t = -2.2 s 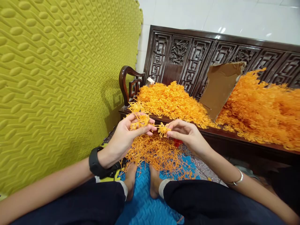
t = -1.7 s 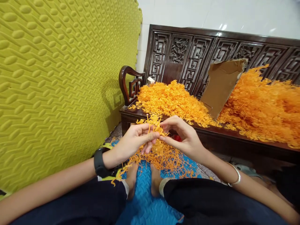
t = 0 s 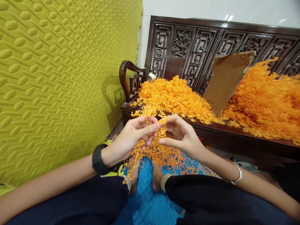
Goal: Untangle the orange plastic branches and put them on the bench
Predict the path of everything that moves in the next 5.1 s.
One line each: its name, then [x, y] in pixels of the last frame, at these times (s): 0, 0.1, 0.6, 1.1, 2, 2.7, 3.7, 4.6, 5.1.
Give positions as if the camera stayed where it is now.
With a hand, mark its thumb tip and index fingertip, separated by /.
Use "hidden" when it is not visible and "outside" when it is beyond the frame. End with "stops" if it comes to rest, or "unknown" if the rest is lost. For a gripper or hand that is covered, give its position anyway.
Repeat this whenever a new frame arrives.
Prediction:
orange plastic branch: [150, 124] [151, 124] [151, 127] [152, 126] [159, 148] [145, 135] [144, 132] [152, 175] [136, 128]
small orange plastic sprig: hidden hidden hidden hidden [169, 146] [203, 131] hidden hidden hidden
left hand: [161, 125]/[157, 126] [161, 125]/[158, 128] [160, 131]/[158, 133] [161, 131]/[159, 134] [164, 155]/[162, 154] [143, 146]/[140, 149] [151, 134]/[147, 140] [154, 195]/[139, 192] [143, 128]/[140, 135]
right hand: [160, 142]/[163, 126] [160, 139]/[164, 128] [162, 136]/[159, 133] [158, 145]/[162, 134] [177, 149]/[173, 146] [207, 127]/[204, 127] [174, 106]/[172, 108] [183, 195]/[188, 196] [193, 111]/[199, 110]

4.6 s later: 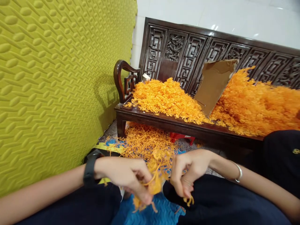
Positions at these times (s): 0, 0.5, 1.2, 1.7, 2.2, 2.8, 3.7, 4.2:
orange plastic branch: [152, 178] [135, 131] [140, 130] [139, 127] [143, 130] [146, 137] [146, 126] [136, 127]
left hand: [155, 200]/[140, 197] [142, 130]/[139, 138] [145, 127]/[145, 135] [145, 130]/[144, 138] [149, 136]/[145, 143] [154, 152]/[149, 159] [151, 133]/[147, 141] [146, 132]/[143, 139]
right hand: [184, 197]/[187, 196] [186, 113]/[192, 112] [154, 151]/[149, 133] [149, 140]/[145, 137] [155, 141]/[154, 145] [166, 154]/[165, 156] [186, 112]/[187, 112] [160, 137]/[154, 128]

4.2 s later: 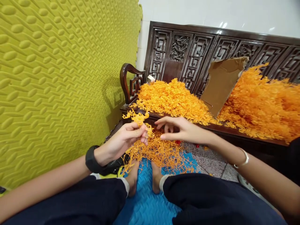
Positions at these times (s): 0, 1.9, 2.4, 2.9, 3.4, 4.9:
orange plastic branch: [139, 125] [153, 129] [155, 130] [154, 118] [159, 138] [159, 133]
left hand: [149, 130]/[146, 136] [166, 140]/[166, 140] [153, 141]/[154, 144] [139, 107]/[141, 123] [149, 130]/[139, 145] [160, 123]/[146, 139]
right hand: [163, 135]/[157, 127] [204, 113]/[204, 113] [196, 97]/[194, 93] [163, 115]/[156, 108] [183, 129]/[181, 132] [193, 107]/[197, 106]

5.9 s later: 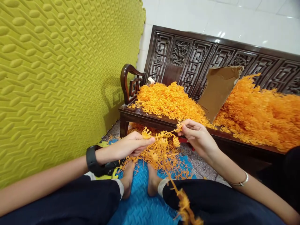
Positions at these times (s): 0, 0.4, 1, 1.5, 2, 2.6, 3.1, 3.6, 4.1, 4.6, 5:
orange plastic branch: [162, 142] [161, 138] [162, 141] [135, 144] [158, 154] [147, 123] [152, 125] [155, 123] [161, 125] [158, 124] [157, 122]
small orange plastic sprig: [180, 128] [184, 123] [184, 124] [217, 124] hidden hidden hidden hidden hidden hidden hidden
left hand: [156, 138]/[135, 145] [161, 139]/[140, 148] [159, 138]/[141, 149] [136, 130]/[119, 141] [163, 142]/[145, 149] [159, 126]/[155, 128] [164, 130]/[159, 126] [166, 133]/[167, 132] [169, 139]/[167, 139] [168, 132]/[164, 135] [164, 131]/[162, 134]
right hand: [181, 126]/[182, 128] [185, 124]/[189, 125] [185, 124]/[188, 126] [220, 123]/[221, 125] [191, 112]/[194, 114] [157, 125]/[153, 117] [171, 132]/[169, 133] [177, 127]/[175, 131] [176, 135]/[176, 137] [170, 134]/[171, 137] [169, 131]/[165, 131]

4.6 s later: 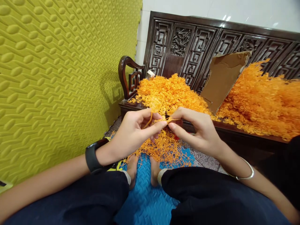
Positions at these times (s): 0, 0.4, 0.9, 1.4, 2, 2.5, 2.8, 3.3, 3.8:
orange plastic branch: [157, 116] [157, 113] [158, 113] [159, 112] [161, 119] [163, 115] [153, 115] [158, 120] [162, 126]
left hand: [168, 123]/[164, 126] [164, 122]/[162, 125] [165, 117]/[163, 126] [167, 116]/[165, 125] [164, 125]/[162, 132] [164, 120]/[164, 127] [154, 119]/[153, 122] [161, 127]/[163, 123] [165, 124]/[164, 131]
right hand: [171, 125]/[172, 128] [169, 122]/[164, 123] [169, 124]/[169, 121] [170, 122]/[172, 123] [170, 123]/[170, 127] [173, 114]/[173, 117] [202, 106]/[200, 107] [179, 122]/[174, 112] [194, 109]/[192, 108]

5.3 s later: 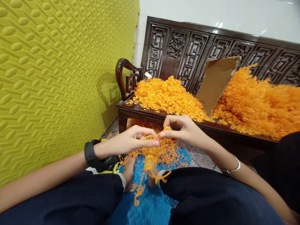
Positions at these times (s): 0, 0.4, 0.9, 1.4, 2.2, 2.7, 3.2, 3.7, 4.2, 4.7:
orange plastic branch: [150, 152] [139, 156] [142, 159] [125, 149] [140, 132] [141, 132] [150, 130] [153, 133] [153, 135] [158, 133]
small orange plastic sprig: hidden hidden [166, 140] [192, 131] hidden hidden hidden hidden hidden hidden
left hand: [160, 143]/[158, 148] [161, 144]/[148, 152] [163, 143]/[152, 152] [136, 130]/[132, 142] [137, 112]/[145, 116] [141, 114]/[150, 117] [151, 117]/[152, 122] [157, 133]/[152, 138] [156, 139]/[152, 145] [162, 133]/[156, 144]
right hand: [159, 135]/[168, 135] [161, 137]/[174, 142] [161, 135]/[174, 141] [192, 123]/[192, 128] [176, 104]/[179, 107] [141, 134]/[142, 127] [151, 131]/[153, 128] [156, 134]/[162, 128] [155, 137]/[159, 138] [165, 125]/[167, 131]

